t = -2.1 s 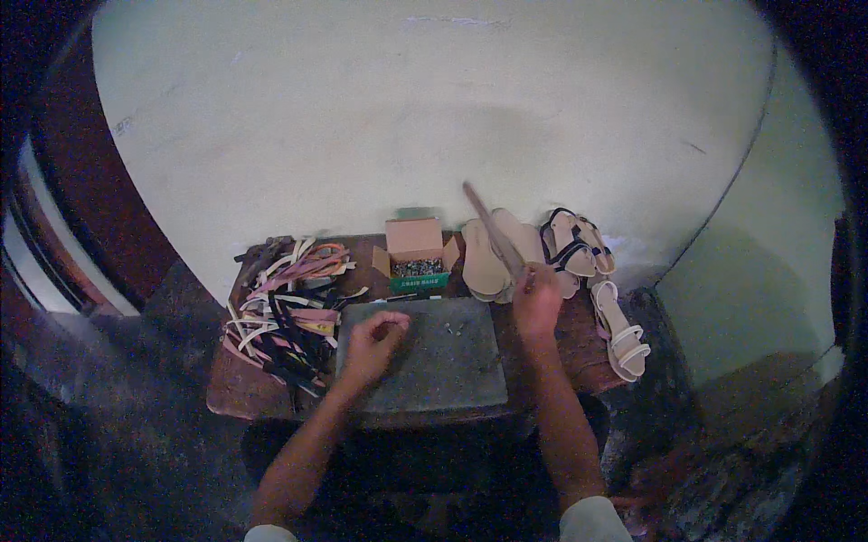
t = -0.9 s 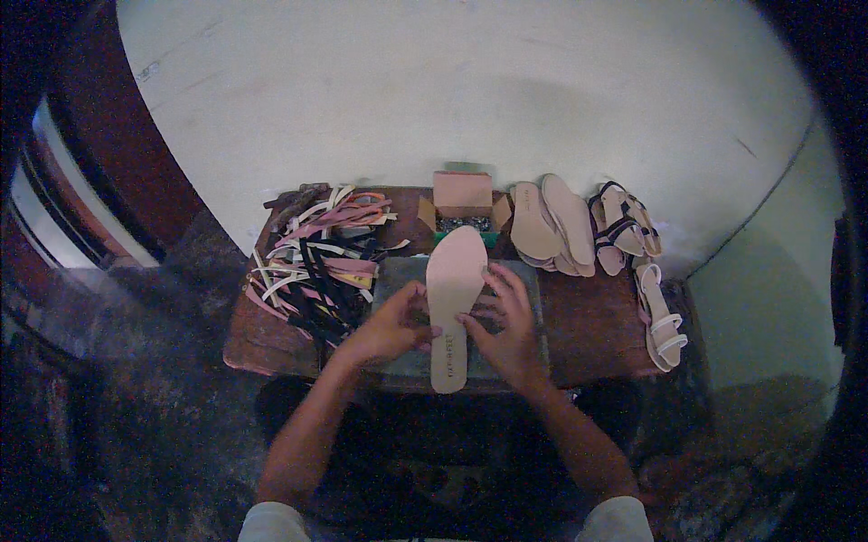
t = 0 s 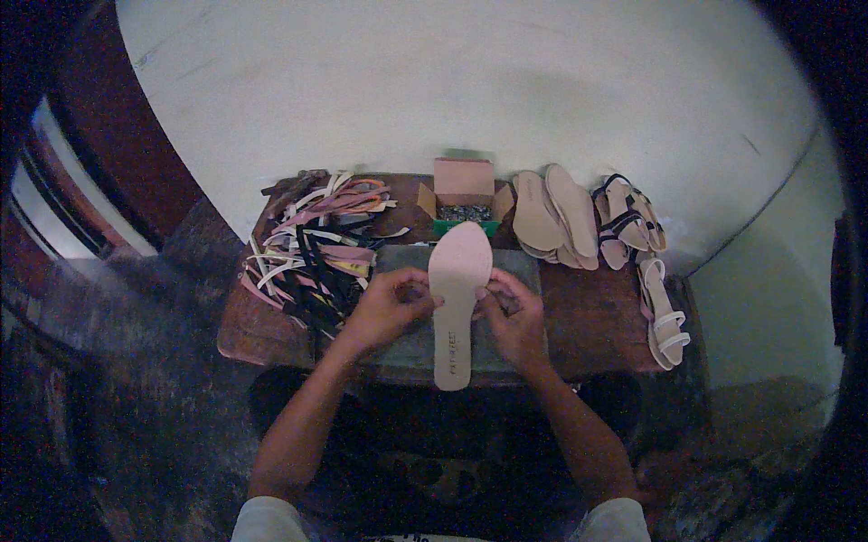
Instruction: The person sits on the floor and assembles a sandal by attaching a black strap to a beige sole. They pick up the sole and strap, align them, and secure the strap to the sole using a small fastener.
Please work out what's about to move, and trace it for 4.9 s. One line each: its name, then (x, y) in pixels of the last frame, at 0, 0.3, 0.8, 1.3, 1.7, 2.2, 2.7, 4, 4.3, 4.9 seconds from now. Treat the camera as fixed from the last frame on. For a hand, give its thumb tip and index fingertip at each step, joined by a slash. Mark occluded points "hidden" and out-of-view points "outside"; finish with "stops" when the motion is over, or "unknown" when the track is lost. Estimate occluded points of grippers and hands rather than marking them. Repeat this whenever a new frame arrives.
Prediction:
beige sandal sole: (456, 302) (453, 315) (447, 324) (442, 318) (442, 318) (442, 318) (442, 318) (469, 278) (494, 262) (480, 262)
black strap: hidden hidden hidden (357, 339) (355, 314) (436, 276) (443, 309) (463, 285) (484, 271) (480, 281)
left hand: (439, 300)/(437, 297) (435, 299)/(429, 299) (422, 317)/(421, 308) (288, 322)/(284, 311) (295, 324)/(288, 312) (395, 302)/(389, 294) (419, 340)/(406, 332) (431, 306)/(435, 304) (444, 300)/(447, 288) (459, 322)/(452, 297)
right hand: (480, 295)/(482, 271) (475, 300)/(480, 279) (467, 311)/(468, 294) (382, 344)/(381, 319) (360, 326)/(365, 303) (466, 304)/(471, 284) (470, 342)/(477, 320) (465, 316)/(463, 308) (494, 288)/(489, 282) (484, 298)/(484, 287)

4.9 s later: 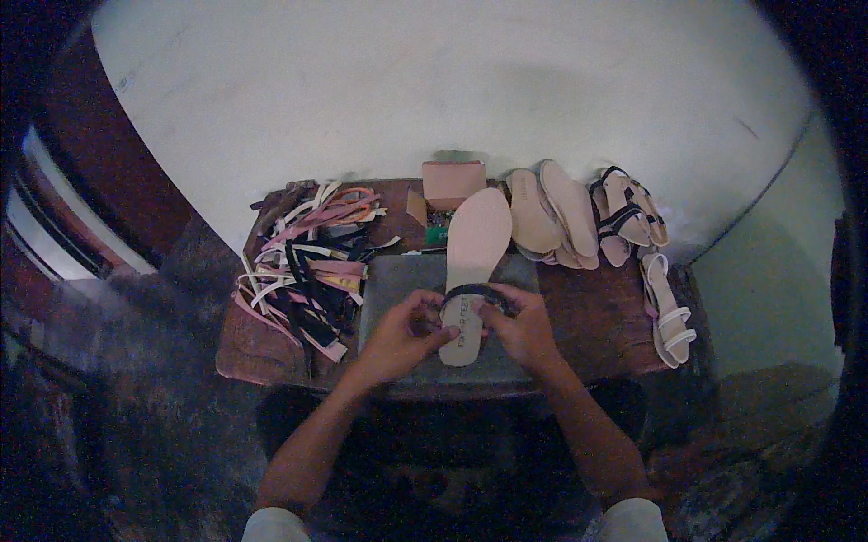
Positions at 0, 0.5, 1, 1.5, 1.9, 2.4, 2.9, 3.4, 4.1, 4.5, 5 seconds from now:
beige sandal sole: (472, 271) (432, 250) (456, 244) (457, 248) (457, 252) (455, 256) (453, 258) (454, 257) (450, 255) (461, 261) (456, 253)
black strap: (475, 289) (451, 291) (455, 283) (451, 291) (453, 289) (458, 287) (459, 289) (459, 293) (455, 294) (454, 281) (453, 284)
left hand: (454, 333)/(446, 306) (432, 306)/(416, 289) (433, 301)/(431, 285) (428, 305)/(424, 284) (427, 304)/(425, 285) (435, 307)/(426, 286) (437, 307)/(433, 286) (441, 310)/(440, 294) (437, 310)/(429, 294) (429, 302)/(427, 287) (434, 301)/(436, 293)

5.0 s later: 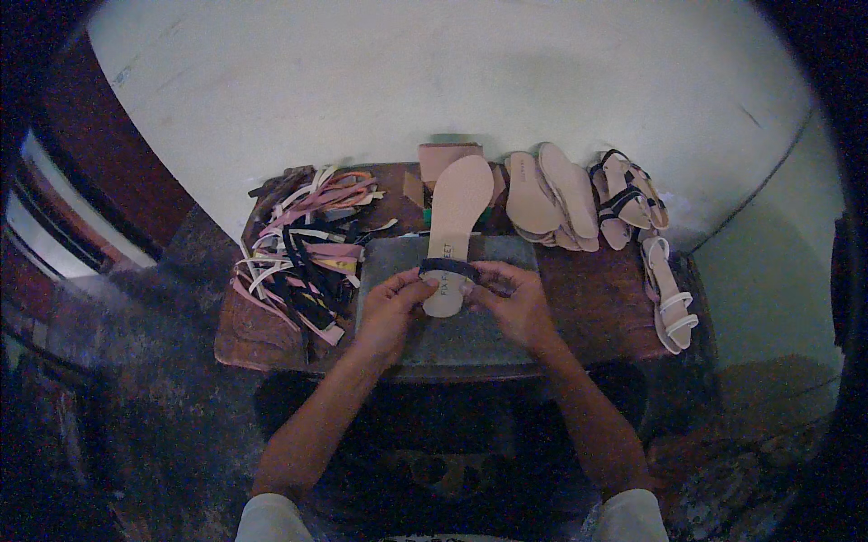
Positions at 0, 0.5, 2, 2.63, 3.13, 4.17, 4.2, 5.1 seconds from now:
beige sandal sole: (453, 233) (452, 241) (420, 230) (451, 246) (481, 257) (494, 245) stops
black strap: (452, 266) (450, 259) (365, 231) (402, 229) (433, 236) (482, 249) (482, 248) (492, 251)
small metal tack: hidden hidden hidden (483, 271) (458, 291) hidden hidden hidden
left hand: (432, 282)/(435, 275) (435, 285)/(437, 281) (404, 269)/(408, 265) (428, 279)/(431, 276) (445, 290)/(447, 282) (451, 297)/(449, 276) stops
right hand: (465, 290)/(468, 271) (468, 282)/(471, 269) (512, 266)/(512, 252) (487, 275)/(490, 269) (466, 293)/(466, 281) (464, 293)/(467, 278) (464, 294)/(466, 280) (469, 300)/(469, 285)

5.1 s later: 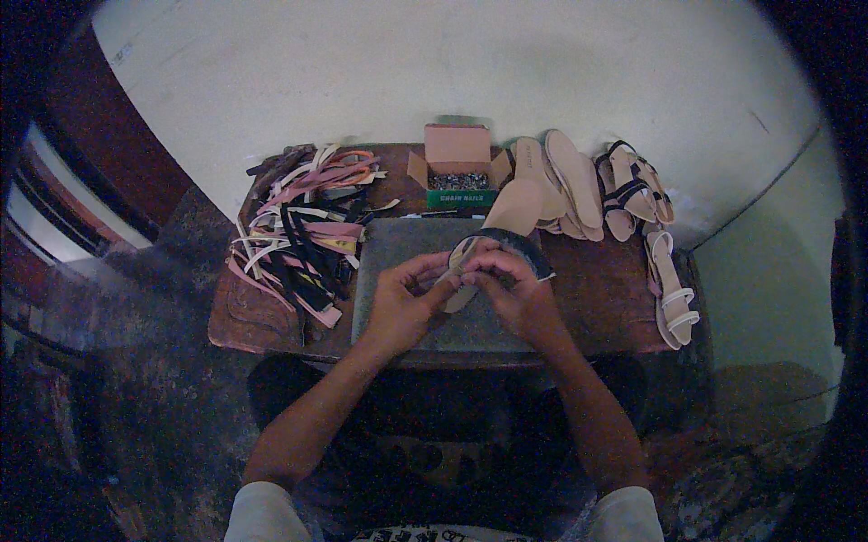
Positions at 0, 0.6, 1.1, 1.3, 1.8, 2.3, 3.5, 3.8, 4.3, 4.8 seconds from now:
beige sandal sole: (502, 229) (502, 230) (513, 234) (512, 242) (509, 243) (510, 248) (509, 247) (506, 245) (502, 248) (536, 236)
black strap: (498, 234) (498, 236) (508, 279) (506, 295) (493, 309) (485, 315) (504, 322) (500, 321) (504, 320) (475, 319)
left hand: (457, 283)/(454, 261) (460, 280)/(457, 263) (461, 283)/(459, 266) (454, 282)/(453, 274) (455, 283)/(455, 275) (458, 283)/(458, 279) (465, 286)/(459, 281) (465, 286)/(457, 280) (459, 286)/(461, 270) (447, 291)/(443, 287)
right hand: (472, 284)/(472, 268) (472, 286)/(472, 269) (480, 278)/(473, 256) (484, 279)/(471, 263) (484, 277)/(475, 260) (485, 280)/(479, 265) (488, 283)/(481, 268) (488, 282)/(478, 267) (492, 278)/(479, 258) (488, 285)/(488, 281)

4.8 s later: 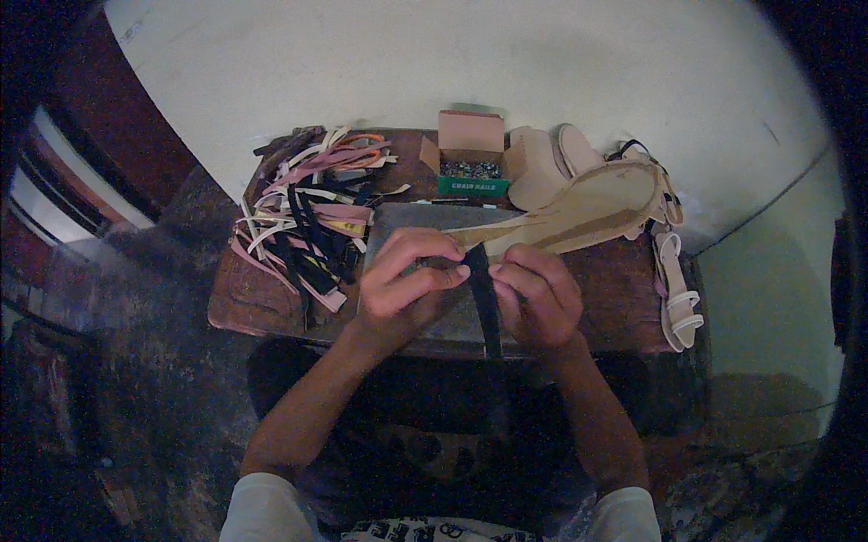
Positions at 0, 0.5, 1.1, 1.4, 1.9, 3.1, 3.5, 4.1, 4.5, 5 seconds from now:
beige sandal sole: (553, 228) (560, 230) (536, 234) (511, 234) (498, 223) (490, 220) (475, 191) (467, 194) (465, 190) (462, 204)
black strap: (487, 309) (480, 300) (489, 330) (516, 269) (476, 280) (467, 232) (458, 233) (458, 231) (454, 233) (454, 225)
small metal tack: hidden hidden hidden (467, 238) (449, 230) (444, 223) hidden hidden hidden (425, 236)
left hand: (459, 278)/(456, 274) (457, 282)/(451, 277) (460, 277)/(467, 259) (461, 257)/(455, 241) (452, 246)/(442, 229) (443, 239)/(450, 238) (452, 249)/(456, 241) (450, 252)/(449, 245) stops
right hand: (501, 275)/(503, 270) (495, 282)/(499, 281) (496, 280)/(488, 255) (500, 258)/(498, 231) (484, 296)/(490, 264) (484, 269)/(490, 251) (480, 265)/(490, 242) (479, 261)/(488, 237) (480, 261)/(484, 235) (482, 258)/(480, 239)

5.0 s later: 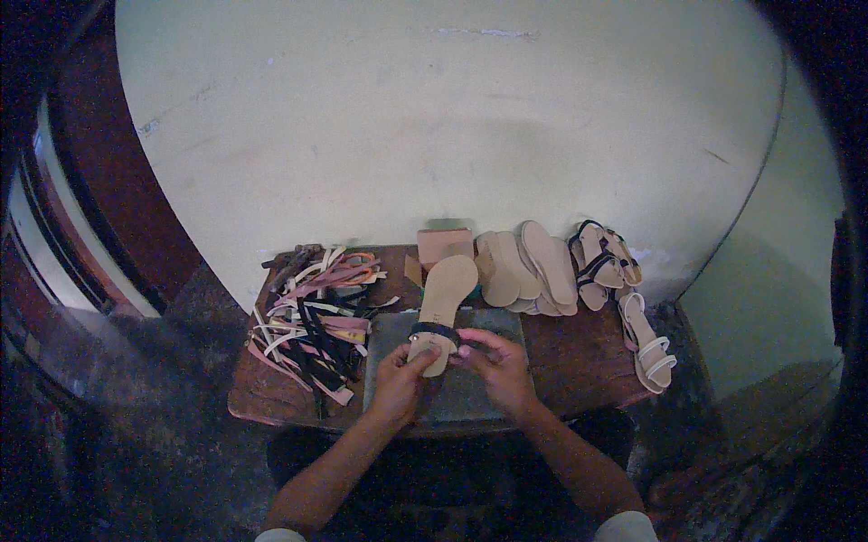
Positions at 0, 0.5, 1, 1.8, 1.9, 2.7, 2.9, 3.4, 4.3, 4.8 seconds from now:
beige sandal sole: (441, 310) (439, 299) (414, 302) (429, 307) (433, 307) (469, 332) stops
black strap: (435, 328) (430, 338) (407, 322) (420, 325) (424, 325) (462, 337) (463, 337) (460, 339) (453, 335) (466, 337)
small metal tack: (414, 339) (400, 334) (388, 329) (401, 331) (405, 330) hidden hidden hidden (438, 325) (449, 323)
left hand: (434, 349)/(432, 345) (427, 350)/(425, 346) (406, 341)/(404, 334) (417, 345)/(417, 339) (420, 344)/(420, 340) (443, 352)/(442, 344) (444, 352)/(442, 344) (444, 352)/(442, 345) (439, 348)/(437, 340) (442, 355)/(440, 340)
right hand: (460, 351)/(458, 336) (457, 353)/(453, 341) (489, 353)/(485, 339) (497, 341)/(495, 334) (494, 339)/(496, 334) (472, 354)/(468, 347) (471, 360)/(463, 351) (473, 366)/(466, 358) (467, 354)/(467, 341) (469, 358)/(466, 349)

